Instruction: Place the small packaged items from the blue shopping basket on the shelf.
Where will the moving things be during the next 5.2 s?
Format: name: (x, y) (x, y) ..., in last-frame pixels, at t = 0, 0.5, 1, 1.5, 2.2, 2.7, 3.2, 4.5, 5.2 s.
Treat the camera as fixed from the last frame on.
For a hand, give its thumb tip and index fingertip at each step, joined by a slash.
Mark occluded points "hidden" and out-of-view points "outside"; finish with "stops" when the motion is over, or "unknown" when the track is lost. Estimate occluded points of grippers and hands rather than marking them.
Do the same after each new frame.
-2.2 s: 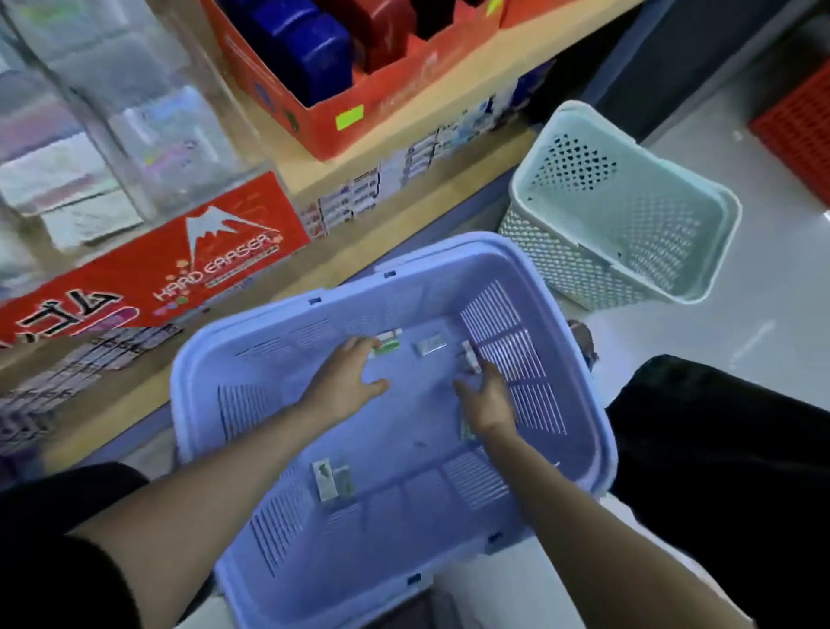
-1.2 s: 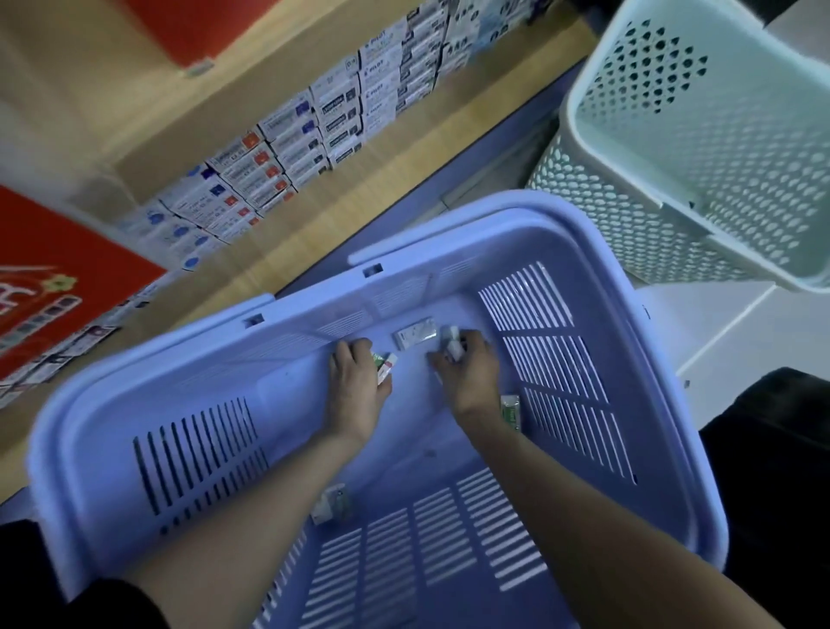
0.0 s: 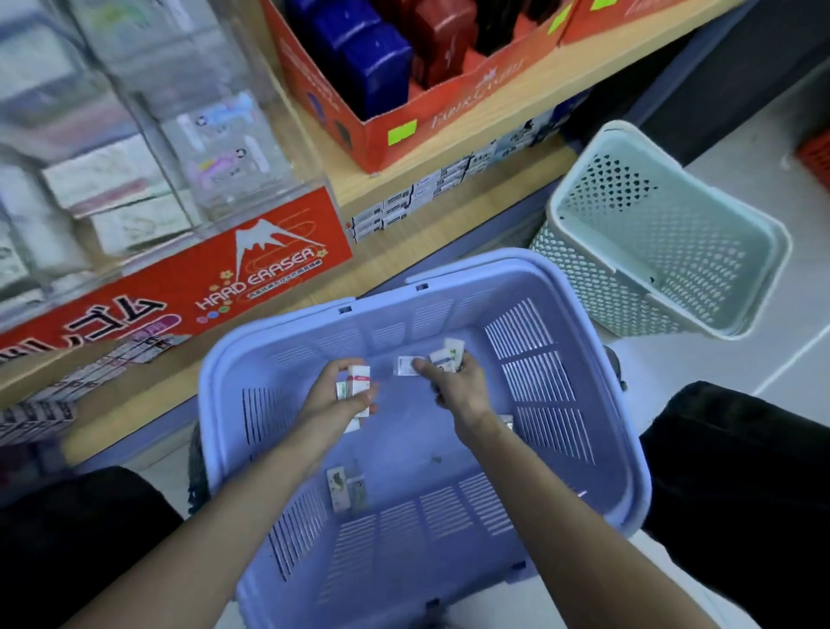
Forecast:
clear-wrapped pale blue eraser: (411, 366) (362, 404) (49, 317) (160, 155) (212, 117) stops
white eraser with pink-striped sleeve: (359, 386) (247, 426) outside outside outside (30, 168) (16, 178) outside outside
green Hard Eraser: (346, 402) (228, 488) outside outside outside (8, 235) outside outside outside
green Hard Eraser: (454, 350) (441, 364) (265, 246) (208, 105) (266, 121) (80, 64) (75, 111) outside outside
white eraser with blue-striped sleeve: (444, 359) (434, 388) (285, 302) (257, 155) (293, 134) (177, 140) (147, 179) outside (10, 234)
left hand: (374, 387)/(368, 365) (318, 454)/(300, 401) outside outside outside outside/(28, 80) outside/(21, 139) outside outside
right hand: (415, 364)/(440, 365) (370, 397)/(406, 391) (149, 336)/(118, 301) (177, 195)/(119, 105) (279, 174)/(289, 169) (15, 176)/(9, 139) outside outside outside

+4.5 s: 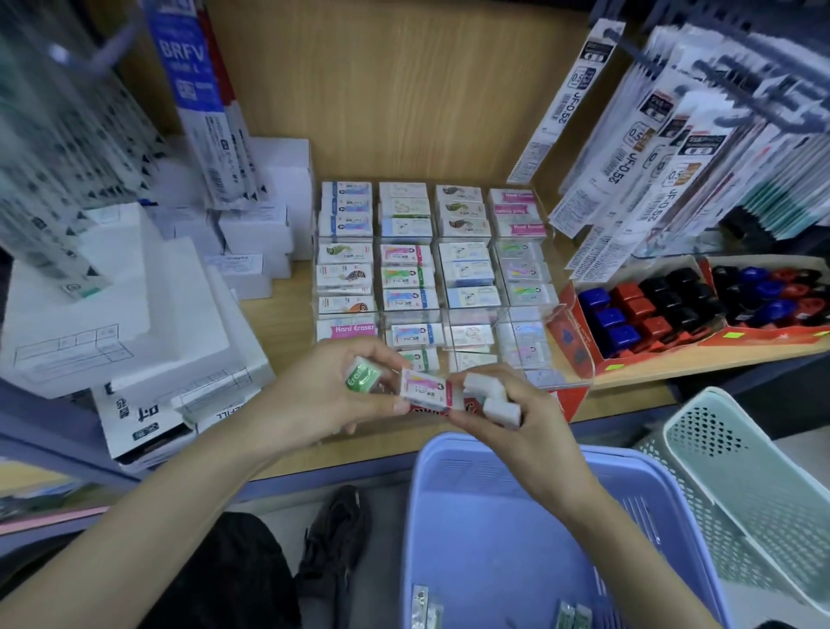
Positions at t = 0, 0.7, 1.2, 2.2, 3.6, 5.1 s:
white eraser with pink-striped sleeve: (428, 390) (408, 360) stops
green Hard Eraser: (364, 376) (351, 353) (405, 364) (355, 424) (339, 324) (346, 326)
green Hard Eraser: (482, 386) (442, 343) (461, 376) (415, 424) (376, 325) (385, 472)
white eraser with blue-striped sleeve: (502, 411) (445, 356) (485, 400) (431, 450) (386, 344) (479, 453)
left hand: (413, 406)/(412, 371) (371, 353)/(357, 330) (419, 375)/(405, 340) (327, 411)/(318, 377) (345, 367)/(339, 306) (446, 459)/(430, 384)
right hand: (446, 410)/(447, 383) (424, 352)/(431, 345) (423, 401)/(421, 379) (378, 444)/(379, 431) (369, 337)/(357, 314) (415, 478)/(417, 445)

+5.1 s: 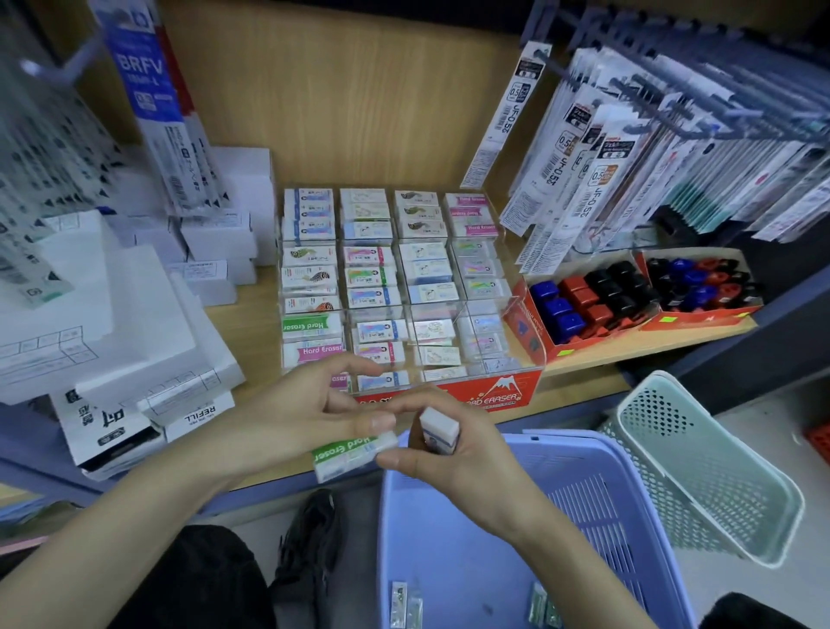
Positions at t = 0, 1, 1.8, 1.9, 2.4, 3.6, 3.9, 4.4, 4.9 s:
green Hard Eraser: (354, 455) (313, 348) stops
white eraser with blue-striped sleeve: (440, 429) (388, 353) (409, 392) (404, 391) (400, 404) (376, 327) stops
green Hard Eraser: (537, 604) (537, 604) (537, 604) (537, 604) (537, 604) (537, 604) (543, 615) (512, 573) (498, 531)
green Hard Eraser: (552, 612) (552, 612) (552, 612) (552, 612) (552, 612) (552, 612) (558, 614) (523, 568) (512, 515)
left hand: (406, 429)/(394, 372) (318, 346)/(313, 323) (393, 388)/(397, 389) (392, 393)/(395, 392) (395, 381)/(403, 384) (433, 542)/(437, 503) (411, 507)/(410, 465) (402, 513)/(406, 468) (460, 515)/(443, 522)
right hand: (381, 457)/(382, 424) (362, 381)/(374, 351) (417, 396)/(402, 403) (411, 397)/(400, 407) (411, 416)/(411, 384) (574, 500)/(567, 498) (542, 590)/(546, 580) (508, 581)/(514, 579) (487, 503)/(486, 507)

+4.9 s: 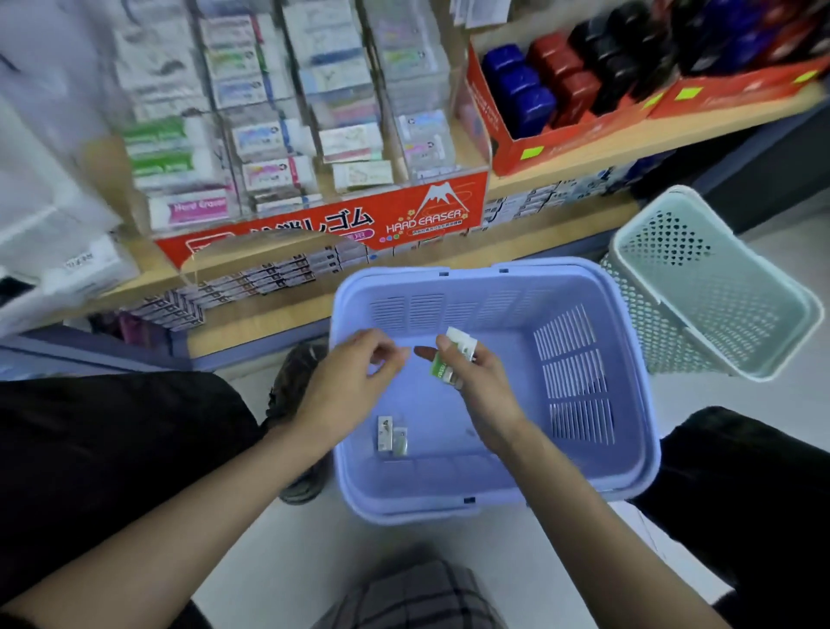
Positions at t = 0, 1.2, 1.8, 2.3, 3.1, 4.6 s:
green Hard Eraser: (447, 362) (309, 159) (44, 21) (65, 42) (161, 129) (164, 141)
green Hard Eraser: (459, 345) (439, 194) (263, 76) (169, 192) (176, 195) (176, 195)
left hand: (403, 349)/(391, 359) (306, 184)/(308, 147) (51, 51)/(51, 12) (71, 64)/(64, 26) (129, 142)/(122, 125) (364, 338)/(334, 299)
right hand: (436, 337)/(438, 341) (466, 196)/(456, 173) (278, 122)/(295, 82) (187, 215)/(206, 188) (163, 145)/(157, 112) (377, 426)/(385, 428)

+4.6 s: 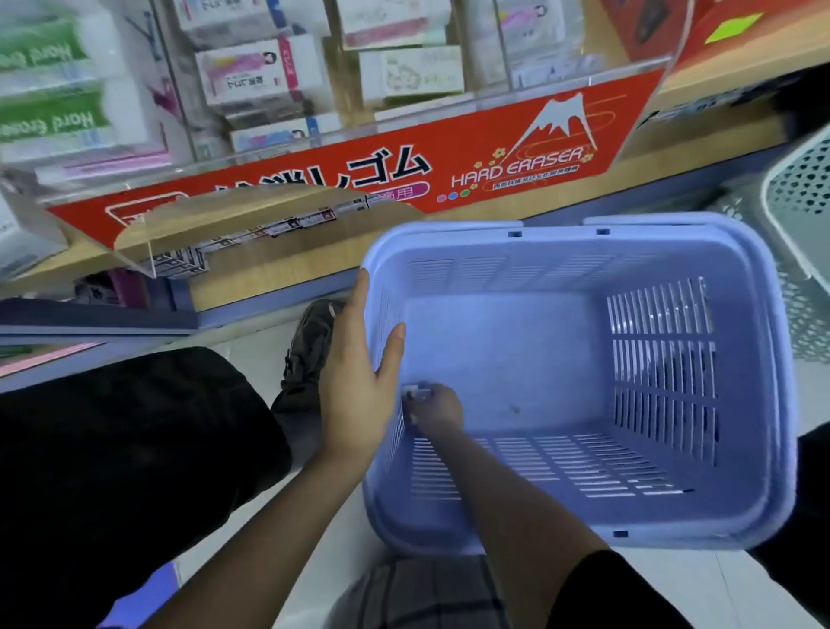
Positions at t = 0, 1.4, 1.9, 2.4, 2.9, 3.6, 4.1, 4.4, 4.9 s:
white eraser with brown picture: (415, 393) (495, 178) outside outside outside outside stops
clear-wrapped eraser with green mark: hidden hidden (657, 23) hidden hidden hidden (70, 120) outside outside
left hand: (401, 325)/(361, 269) (464, 284)/(526, 204) outside outside outside unknown
right hand: (409, 398)/(416, 397) (675, 326)/(698, 237) outside outside outside unknown

